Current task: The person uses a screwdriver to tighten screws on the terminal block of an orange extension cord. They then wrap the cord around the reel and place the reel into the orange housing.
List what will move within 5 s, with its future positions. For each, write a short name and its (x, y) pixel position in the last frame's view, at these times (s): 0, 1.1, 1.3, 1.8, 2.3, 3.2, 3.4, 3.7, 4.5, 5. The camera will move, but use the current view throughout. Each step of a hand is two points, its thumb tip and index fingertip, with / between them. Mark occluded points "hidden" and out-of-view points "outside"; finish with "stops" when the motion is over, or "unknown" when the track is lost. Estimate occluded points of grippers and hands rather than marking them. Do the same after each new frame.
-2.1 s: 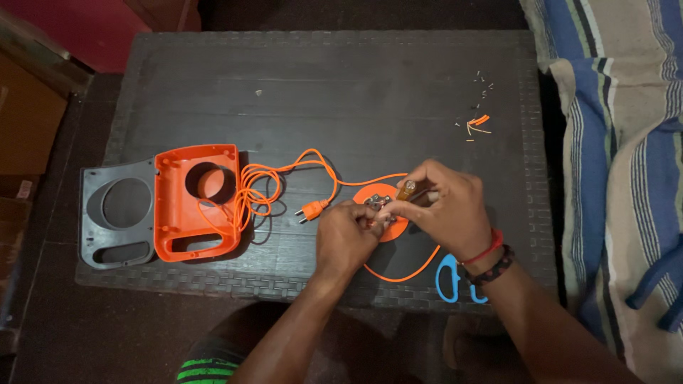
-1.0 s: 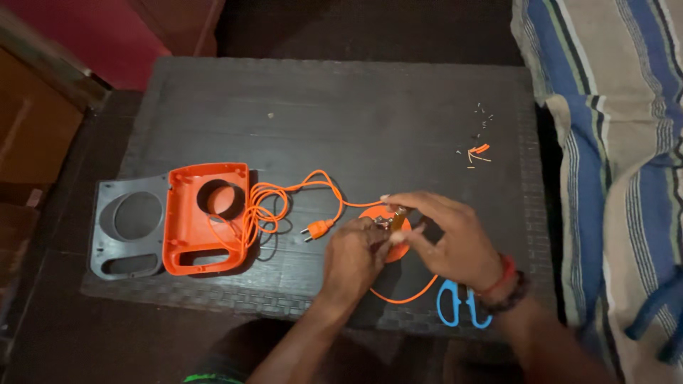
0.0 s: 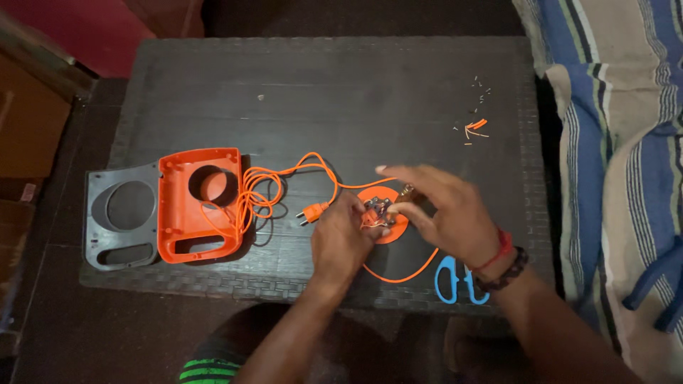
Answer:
yellow-handled screwdriver: (403, 197) (395, 203) (393, 204) (391, 203) (390, 203) (387, 204) (387, 205) (385, 208) (393, 205) (393, 208)
left hand: (387, 229)/(359, 213) (383, 229)/(376, 219) (380, 230)/(375, 220) (382, 229)/(377, 219) (384, 228)/(377, 218) (384, 225)/(371, 224) (383, 227)/(373, 219) stops
right hand: (391, 211)/(388, 173) (396, 196)/(378, 168) (395, 200)/(375, 173) (387, 207)/(374, 178) (384, 210)/(374, 182) (393, 217)/(361, 200) (376, 216)/(375, 196) (375, 217)/(374, 197) (393, 206)/(381, 188) (394, 208)/(378, 191)

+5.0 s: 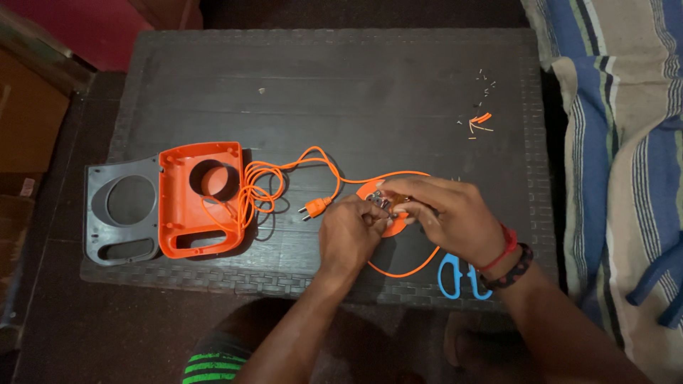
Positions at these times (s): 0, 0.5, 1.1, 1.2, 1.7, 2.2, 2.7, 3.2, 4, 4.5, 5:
right hand: (401, 200)/(385, 183) (410, 201)/(383, 183) (405, 206)/(384, 187) (402, 206)/(385, 188) (410, 205)/(384, 187) (399, 213)/(392, 190) (396, 212)/(381, 179) (400, 196)/(390, 166) (412, 191)/(387, 158) (416, 199)/(379, 171) (414, 199)/(379, 173)

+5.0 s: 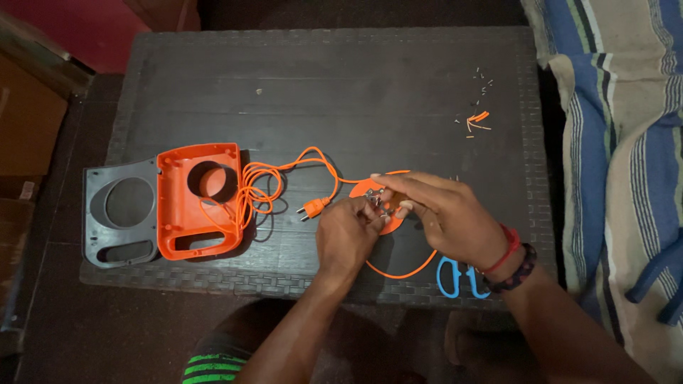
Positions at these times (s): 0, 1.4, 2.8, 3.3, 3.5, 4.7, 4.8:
yellow-handled screwdriver: (395, 201) hidden (396, 192) (395, 195) (395, 196) (451, 164) (470, 160)
right hand: (412, 200)/(377, 175) (388, 202)/(384, 176) (377, 200)/(403, 183) (385, 196)/(378, 161) (397, 193)/(379, 173) (428, 161)/(450, 163) (451, 153)/(469, 154)

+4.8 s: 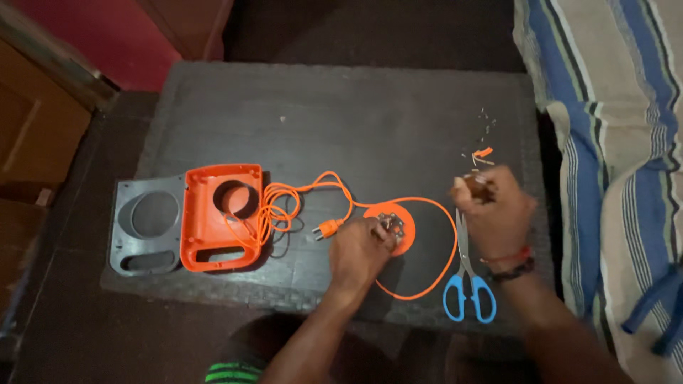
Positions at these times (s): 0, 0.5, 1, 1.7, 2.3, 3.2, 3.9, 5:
orange socket disc with terminals: (390, 228) (385, 230) (375, 240) (375, 240) (375, 240) (393, 258) (388, 250) (396, 265)
black plastic reel ring: (236, 199) (236, 199) (236, 199) (220, 201) (399, 243) (421, 257) (419, 251) (412, 274)
left hand: (389, 231)/(384, 234) (389, 230)/(374, 217) (373, 224)/(364, 208) (232, 217)/(220, 217) (395, 248)/(394, 250) (391, 269)/(375, 248) (382, 255)/(376, 234) (386, 270)/(388, 241)
right hand: (459, 182)/(475, 183) (464, 194)/(475, 186) (428, 197)/(430, 180) (424, 217)/(419, 205) (414, 296)/(429, 222) (406, 269)/(421, 235) (426, 277)/(432, 219) (399, 301)/(413, 239)

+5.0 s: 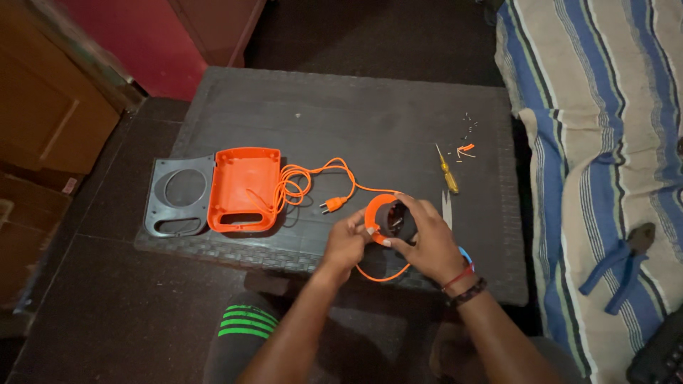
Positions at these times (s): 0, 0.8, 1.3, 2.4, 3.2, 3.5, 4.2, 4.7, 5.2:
orange socket disc with terminals: (384, 219) (385, 221) (381, 224) (385, 213) (386, 217) (384, 215) (371, 196) (377, 199) (367, 204)
black plastic reel ring: (396, 220) (398, 221) (393, 223) (389, 220) (390, 222) (390, 216) (375, 190) (385, 195) (359, 198)
blue-handled scissors: (449, 229) (449, 229) (449, 229) (449, 229) (449, 229) (449, 229) (455, 245) (480, 238) (480, 238)
left hand: (376, 229)/(379, 207) (371, 224)/(367, 217) (370, 224)/(368, 223) (381, 222)/(375, 210) (386, 226)/(383, 210) (376, 212)/(384, 206) (364, 194)/(372, 185) (372, 207)/(376, 199) (361, 214)/(360, 201)
right hand: (385, 242)/(398, 192) (384, 241)/(402, 195) (379, 243)/(398, 196) (409, 218)/(403, 202) (405, 215)/(398, 196) (423, 207)/(415, 191) (457, 247)/(466, 246) (395, 218)/(406, 187) (375, 216)/(385, 185)

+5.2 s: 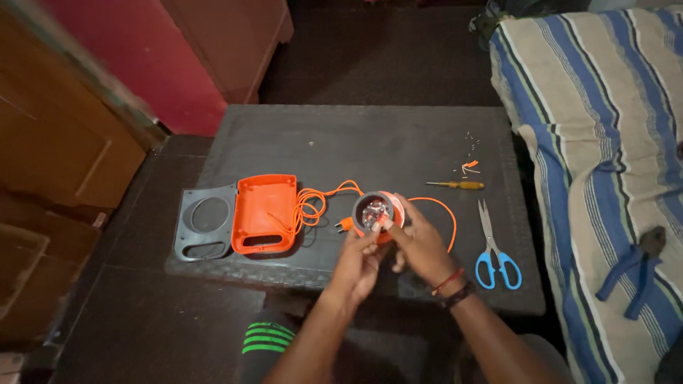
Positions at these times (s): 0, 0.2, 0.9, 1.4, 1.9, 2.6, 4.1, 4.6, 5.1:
orange socket disc with terminals: (381, 217) (378, 215) (387, 233) (358, 223) (371, 212) (371, 222) (375, 225) (382, 234) (368, 222)
black plastic reel ring: (374, 212) (376, 214) (387, 254) (350, 225) (373, 220) (369, 234) (365, 232) (386, 249) (363, 227)
orange power cord with plug: (336, 192) (336, 192) (342, 190) (343, 188) (331, 193) (337, 194) (328, 207) (333, 209) (327, 212)
left hand: (376, 227)/(374, 215) (380, 230)/(371, 214) (390, 234)/(379, 231) (323, 213)/(353, 214) (356, 214)/(363, 204) (352, 232)/(361, 220) (339, 221)/(376, 219) (384, 240)/(379, 231) (332, 213)/(358, 209)
right hand: (389, 228)/(396, 200) (393, 230)/(400, 199) (401, 250)/(395, 218) (386, 240)/(367, 218) (378, 233)/(376, 198) (389, 247)/(390, 212) (366, 263)/(389, 215) (394, 267)/(384, 226) (376, 247)/(385, 212)

